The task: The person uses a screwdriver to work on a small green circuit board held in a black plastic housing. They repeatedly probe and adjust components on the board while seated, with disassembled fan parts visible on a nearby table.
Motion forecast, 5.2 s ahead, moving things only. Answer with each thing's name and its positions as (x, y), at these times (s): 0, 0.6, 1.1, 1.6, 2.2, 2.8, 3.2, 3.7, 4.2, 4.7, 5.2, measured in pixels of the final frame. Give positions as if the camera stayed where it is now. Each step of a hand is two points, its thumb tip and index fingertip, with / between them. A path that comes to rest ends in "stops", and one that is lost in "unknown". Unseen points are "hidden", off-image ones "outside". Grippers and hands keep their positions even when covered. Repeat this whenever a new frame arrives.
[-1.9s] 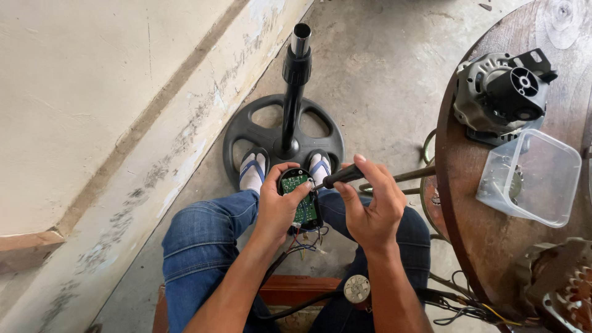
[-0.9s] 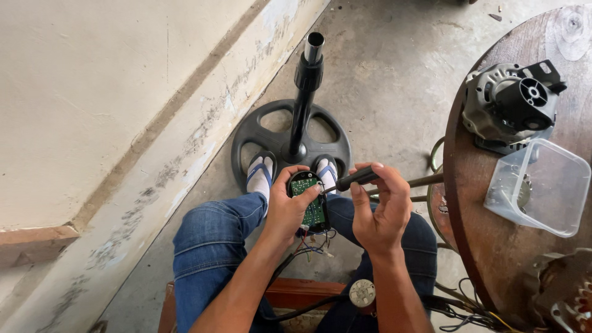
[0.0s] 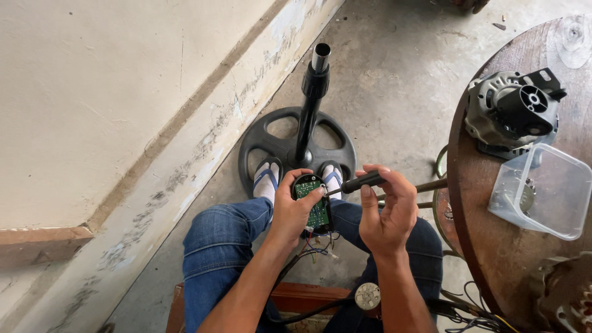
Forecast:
black-handled screwdriver: (358, 182) (362, 184) (373, 191) (342, 198) (340, 199) (339, 201) (339, 200) (339, 201) (339, 200) (340, 201) (345, 198)
right hand: (362, 186)/(383, 171) (364, 189)/(387, 174) (359, 179)/(375, 157) (322, 195)/(326, 189) (322, 195)/(324, 188) (322, 196)/(323, 188) (324, 197)/(324, 189) (323, 196)/(323, 188) (324, 197)/(322, 187) (324, 197)/(328, 189) (327, 194)/(333, 188)

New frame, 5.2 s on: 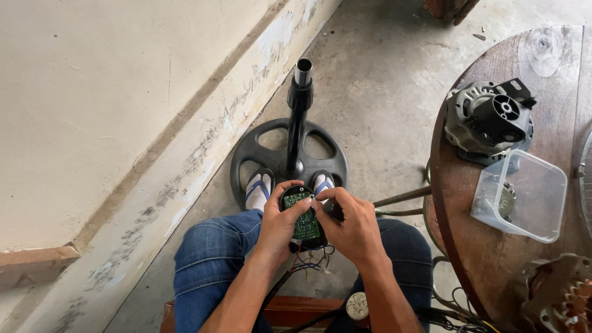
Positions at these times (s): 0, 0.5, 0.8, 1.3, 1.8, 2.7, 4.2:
green circuit board in black plastic housing: (302, 217) (325, 223) (335, 225) (343, 228) (351, 230) (345, 224) (335, 219)
black-handled screwdriver: (332, 208) (375, 198) (425, 205) (546, 229) (548, 228) (440, 208) (406, 203)
left hand: (309, 201)/(303, 185) (335, 206)/(329, 191) (346, 209)/(338, 193) (352, 212)/(345, 197) (359, 213)/(354, 196) (352, 208)/(346, 192) (338, 201)/(334, 185)
right hand: (314, 205)/(320, 198) (357, 182)/(362, 180) (411, 180)/(416, 180) (529, 194)/(527, 199) (540, 199)/(536, 204) (422, 187)/(415, 187) (385, 190)/(383, 192)

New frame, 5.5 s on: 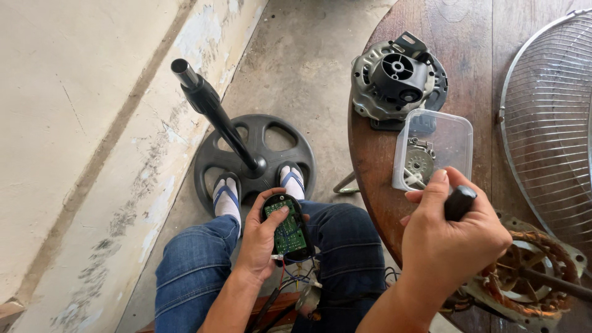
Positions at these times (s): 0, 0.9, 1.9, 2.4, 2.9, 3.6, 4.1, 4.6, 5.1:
green circuit board in black plastic housing: (287, 228) (256, 232) (269, 230) (262, 227) (269, 230) stops
black-handled screwdriver: (459, 202) (310, 215) (282, 230) (259, 234) (254, 230) (248, 233) (256, 220) (259, 222) (257, 225)
left hand: (286, 209)/(286, 192) (250, 217)/(254, 189) (260, 210)/(264, 192) (255, 207)/(255, 193) (253, 207)/(261, 197) stops
right hand: (440, 171)/(444, 167) (303, 207)/(288, 215) (286, 225)/(287, 216) (243, 238)/(261, 209) (253, 236)/(270, 214) (250, 239)/(256, 220) (255, 230)/(270, 204) (254, 231)/(256, 208) (252, 235)/(247, 213)

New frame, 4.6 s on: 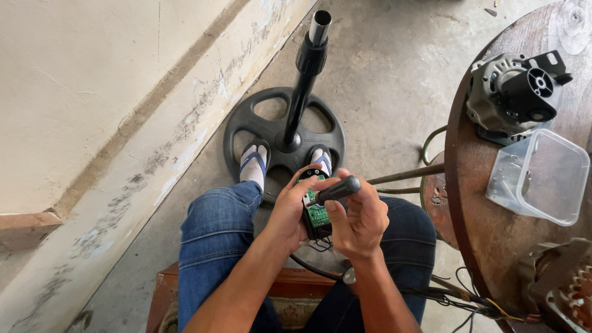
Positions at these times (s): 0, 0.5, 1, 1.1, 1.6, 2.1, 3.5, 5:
left hand: (312, 177)/(321, 168) (312, 175)/(320, 165) (319, 180)/(326, 171) (318, 178)/(326, 171) (318, 176)/(326, 169) (316, 175)/(324, 168) (323, 190)/(327, 167) (322, 191)/(327, 168)
right hand: (326, 199)/(339, 176) (320, 202)/(323, 179) (324, 202)/(349, 180) (323, 207)/(355, 184) (319, 206)/(355, 182) (318, 204)/(354, 182) (328, 202)/(357, 180) (339, 198)/(370, 180)

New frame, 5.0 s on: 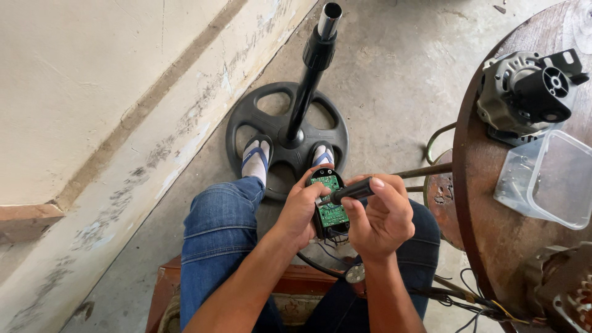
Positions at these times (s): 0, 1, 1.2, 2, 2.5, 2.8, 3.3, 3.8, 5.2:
right hand: (346, 197)/(378, 180) (343, 200)/(374, 183) (351, 200)/(379, 179) (348, 196)/(385, 176) (348, 194)/(389, 173) (340, 194)/(381, 172) (339, 197)/(362, 170) (333, 198)/(348, 172) (342, 193)/(366, 161)

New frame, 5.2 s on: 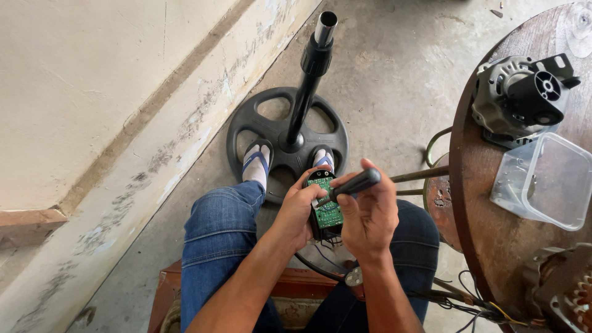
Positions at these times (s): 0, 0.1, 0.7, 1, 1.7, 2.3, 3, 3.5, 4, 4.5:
left hand: (322, 192)/(329, 168) (323, 192)/(329, 169) (322, 192)/(330, 170) (322, 193)/(329, 171) (323, 193)/(330, 170) (321, 194)/(327, 171) (322, 194)/(330, 171) (314, 181)/(320, 165) stops
right hand: (339, 195)/(363, 164) (343, 192)/(375, 162) (334, 202)/(376, 181) (341, 200)/(376, 180) (349, 195)/(391, 171) (347, 200)/(380, 181) (346, 196)/(379, 178) (347, 186)/(375, 166) (342, 185)/(377, 158) (342, 187)/(382, 165)

